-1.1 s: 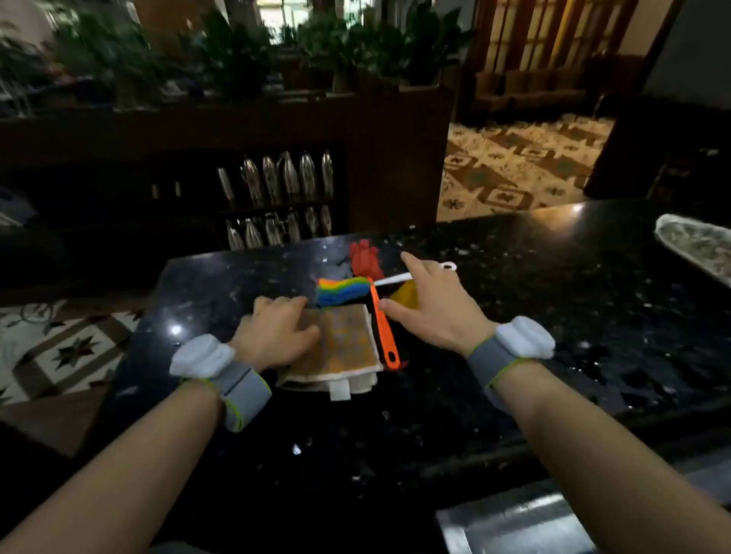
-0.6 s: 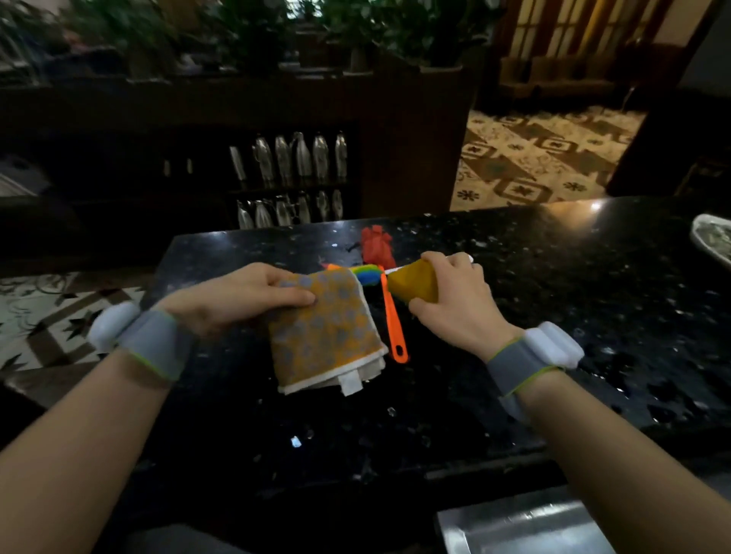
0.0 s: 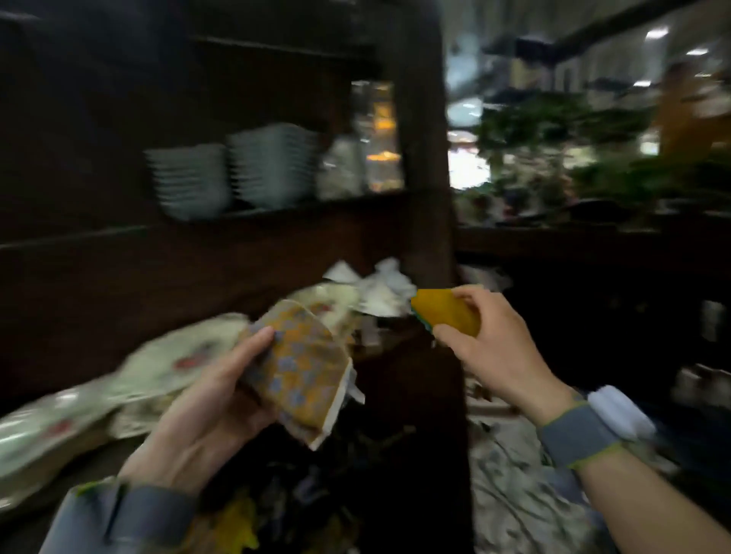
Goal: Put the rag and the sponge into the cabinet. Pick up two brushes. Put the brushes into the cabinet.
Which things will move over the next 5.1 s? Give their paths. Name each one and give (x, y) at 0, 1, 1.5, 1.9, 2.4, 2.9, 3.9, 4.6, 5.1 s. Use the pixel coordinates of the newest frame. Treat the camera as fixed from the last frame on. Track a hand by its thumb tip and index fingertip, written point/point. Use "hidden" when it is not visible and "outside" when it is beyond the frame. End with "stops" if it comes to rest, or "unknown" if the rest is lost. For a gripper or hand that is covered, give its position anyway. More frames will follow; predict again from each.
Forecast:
orange and blue patterned rag: (299, 372) outside outside hidden hidden hidden hidden hidden outside
yellow and green sponge: (445, 312) (32, 214) (25, 230) (9, 234) (30, 232) hidden hidden hidden hidden
red sponge brush with orange handle: hidden hidden hidden hidden hidden hidden outside (420, 276) (66, 205)
rainbow sponge brush with white handle: outside outside outside outside outside outside outside (487, 263) (141, 209)
left hand: (280, 335)/(296, 336) outside outside unknown
right hand: (432, 327)/(446, 291) (42, 215)/(45, 186) (53, 226)/(17, 224) (36, 236)/(7, 228) (196, 207)/(195, 205) outside outside (473, 267)/(482, 267) (137, 207)/(137, 207)

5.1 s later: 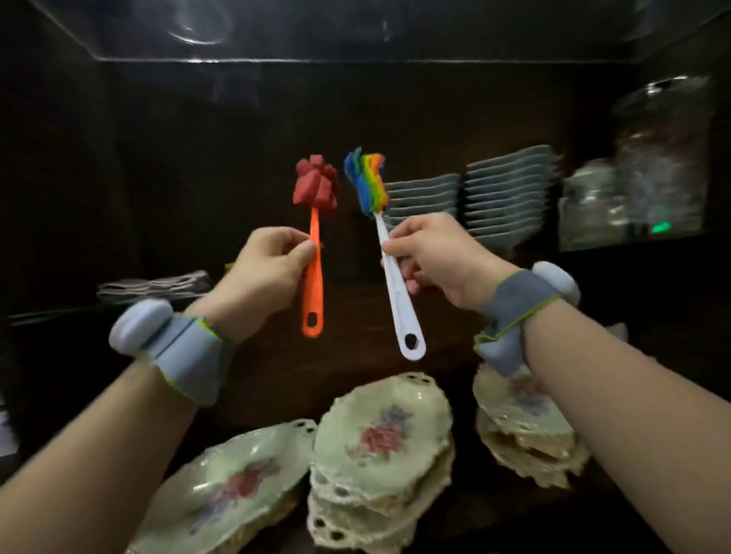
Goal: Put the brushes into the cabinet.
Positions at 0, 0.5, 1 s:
red sponge brush with orange handle: (314, 244) (309, 268) (306, 269)
rainbow sponge brush with white handle: (387, 251) (354, 261) (355, 260)
left hand: (313, 239)/(323, 247) (307, 264)/(303, 268) (304, 258)/(297, 264)
right hand: (387, 248)/(382, 248) (351, 251)/(354, 242) (349, 243)/(352, 233)

